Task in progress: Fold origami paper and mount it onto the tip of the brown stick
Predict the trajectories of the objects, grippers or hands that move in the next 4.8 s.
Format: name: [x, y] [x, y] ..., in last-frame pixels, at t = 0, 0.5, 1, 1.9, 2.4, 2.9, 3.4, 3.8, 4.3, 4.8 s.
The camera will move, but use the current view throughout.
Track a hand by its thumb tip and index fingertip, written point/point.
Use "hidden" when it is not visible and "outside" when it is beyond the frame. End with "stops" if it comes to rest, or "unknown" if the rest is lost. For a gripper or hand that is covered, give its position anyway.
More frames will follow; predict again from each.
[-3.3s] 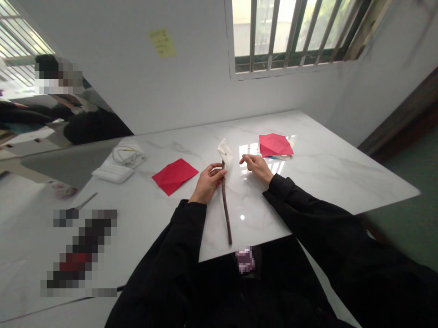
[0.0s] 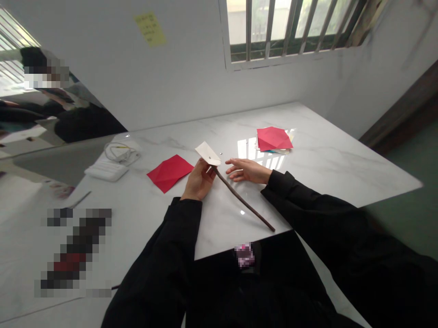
brown wooden stick: [242, 200] [247, 206] [245, 213] [243, 208] stops
white origami paper: [208, 155] [217, 158] [220, 159] [226, 155] [222, 164] [222, 165] [223, 165] [223, 166] stops
small metal pin: [209, 158] [218, 160] [222, 163] [227, 156] [224, 164] [224, 165] [224, 165] [225, 166] hidden hidden
left hand: [207, 156]/[207, 157] [218, 159]/[219, 158] [222, 162]/[222, 161] [219, 163]/[216, 161] [225, 163]/[223, 159] [225, 165]/[221, 161] [225, 166]/[222, 160] [226, 166]/[222, 160] [227, 167]/[224, 163] [228, 168]/[224, 166]
right hand: [228, 160]/[226, 165] [229, 157]/[228, 160] [228, 164]/[228, 160] [235, 156]/[236, 153] [230, 161]/[233, 158] [229, 162]/[231, 159] [232, 160]/[233, 153] [227, 166]/[226, 161] [226, 168]/[225, 166] [226, 170]/[225, 168]

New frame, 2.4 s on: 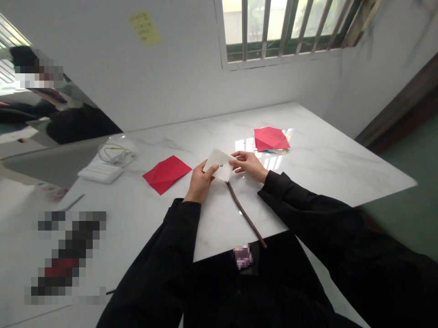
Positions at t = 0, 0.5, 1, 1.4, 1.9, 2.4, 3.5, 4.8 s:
right hand: [228, 162]/[230, 159] [227, 163]/[229, 159] [229, 160]/[230, 154] [225, 167]/[223, 162] [224, 169]/[223, 167] stops

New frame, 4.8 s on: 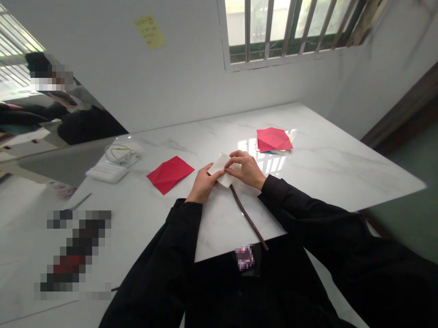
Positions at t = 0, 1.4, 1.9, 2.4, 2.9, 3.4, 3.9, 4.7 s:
white origami paper: [222, 169] [202, 161] [207, 160] [209, 161] [217, 167] [221, 168] [219, 169] [221, 165]
left hand: [227, 171]/[225, 165] [199, 160]/[194, 159] [201, 159]/[197, 159] [202, 158]/[198, 158] [213, 168]/[210, 155] [214, 172]/[213, 159] [212, 165]/[211, 161] [217, 163]/[218, 162]
right hand: [225, 169]/[225, 169] [239, 148]/[238, 173] unknown

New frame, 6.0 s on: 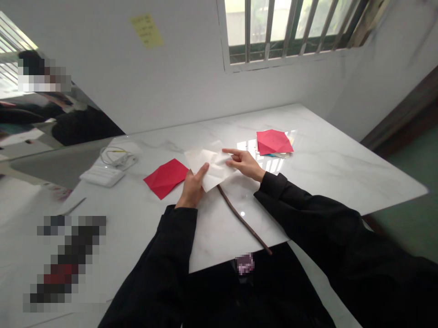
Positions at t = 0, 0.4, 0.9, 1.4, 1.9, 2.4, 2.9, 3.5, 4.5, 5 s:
white origami paper: [211, 166] [207, 164] [119, 155] [166, 175] stops
red origami paper: [274, 141] [274, 141] [274, 141] [274, 141] [272, 141] [225, 143] [225, 159] [220, 167] [228, 160] [231, 157]
left hand: [207, 160]/[209, 162] [195, 157]/[209, 154] [125, 150]/[112, 132] [187, 178]/[178, 167] [202, 157]/[201, 148] [198, 154]/[207, 158] [207, 160]/[218, 158] [218, 168]/[215, 164] [215, 164]/[212, 154] [228, 175]/[223, 164]
right hand: [224, 162]/[220, 150] [223, 160]/[218, 154] [224, 157]/[219, 153] [250, 141]/[248, 138] [267, 144]/[266, 142] [242, 134]/[233, 142] [234, 149]/[229, 156] [219, 162]/[220, 168] [226, 158]/[227, 159] [228, 158]/[227, 159]

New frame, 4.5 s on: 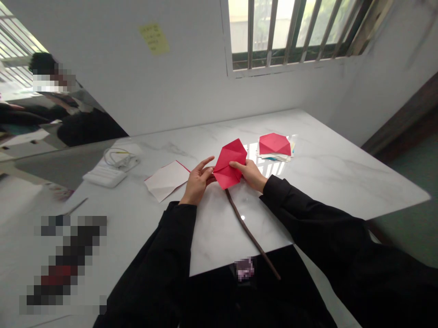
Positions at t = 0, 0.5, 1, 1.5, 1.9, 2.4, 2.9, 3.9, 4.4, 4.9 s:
red origami paper: [230, 164] [233, 161] [229, 162] [227, 165] [218, 162] [218, 162] [218, 173] stops
left hand: [217, 168]/[214, 158] [229, 179]/[225, 168] [229, 176]/[222, 168] [226, 171]/[220, 163] [220, 167]/[216, 166] [212, 164]/[206, 160] [208, 163]/[207, 164] [221, 168]/[218, 169] [218, 164]/[216, 169] [220, 167]/[217, 170]
right hand: [228, 162]/[229, 163] [230, 162]/[229, 163] [226, 167]/[226, 166] [224, 167]/[225, 170] [223, 176]/[224, 174] [224, 176]/[227, 176] [224, 177]/[228, 179] stops

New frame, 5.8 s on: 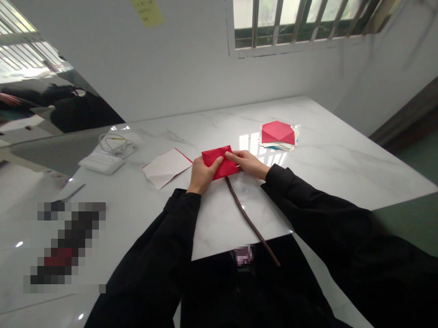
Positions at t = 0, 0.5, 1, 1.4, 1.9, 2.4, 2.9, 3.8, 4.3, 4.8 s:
red origami paper: [220, 162] [223, 163] [226, 158] [222, 157] [223, 159] [223, 159] [224, 160] [222, 161] [200, 151] [200, 151]
left hand: [224, 157]/[219, 161] [226, 155]/[223, 162] [233, 171]/[227, 157] [226, 159]/[219, 161] [226, 160]/[220, 166] [227, 158]/[221, 166] [227, 157]/[221, 166] [223, 156]/[218, 166] [202, 146]/[198, 157] [199, 147]/[197, 157]
right hand: [222, 154]/[221, 161] [224, 153]/[225, 157] [226, 150]/[227, 152] [225, 154]/[226, 148] [225, 150]/[229, 154] [224, 156]/[229, 155] [224, 157]/[228, 156] [221, 164]/[225, 162] [243, 151]/[242, 148] [229, 151]/[231, 149]

